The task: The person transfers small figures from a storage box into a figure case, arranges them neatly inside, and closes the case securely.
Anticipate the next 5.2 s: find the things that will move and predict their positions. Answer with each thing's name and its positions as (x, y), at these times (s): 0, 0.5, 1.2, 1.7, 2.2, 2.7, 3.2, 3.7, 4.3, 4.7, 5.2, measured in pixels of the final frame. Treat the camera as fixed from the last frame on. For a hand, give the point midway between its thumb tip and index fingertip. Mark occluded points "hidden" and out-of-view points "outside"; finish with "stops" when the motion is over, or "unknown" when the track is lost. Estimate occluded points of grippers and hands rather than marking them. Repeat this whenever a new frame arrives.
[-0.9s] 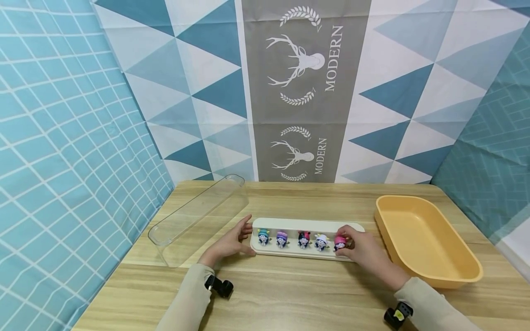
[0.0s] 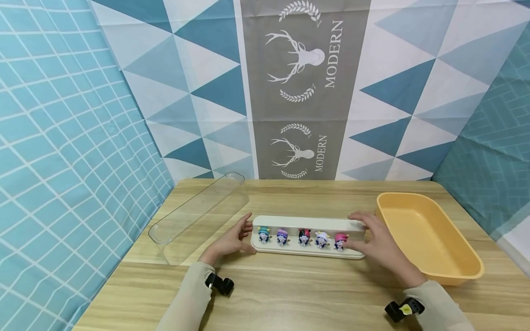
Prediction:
clear plastic case cover: (200, 217) (200, 217) (200, 217) (200, 217) (200, 217) (200, 217) (200, 217) (200, 217) (200, 216) (200, 211) (214, 190)
left hand: (248, 232) (248, 232) (248, 232) (248, 232) (234, 213) (195, 198) (179, 210) (184, 220) (185, 215) (184, 210) (192, 197)
right hand: (343, 233) (345, 232) (352, 239) stops

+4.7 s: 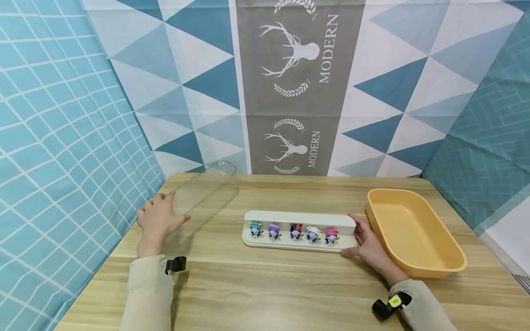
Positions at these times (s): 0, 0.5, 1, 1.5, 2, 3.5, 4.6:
clear plastic case cover: (191, 205) (206, 184) (224, 174) (252, 178) (276, 184) (302, 215) (302, 222)
left hand: (174, 204) (183, 191) (200, 182) (225, 183) (244, 188) (273, 203) (276, 213)

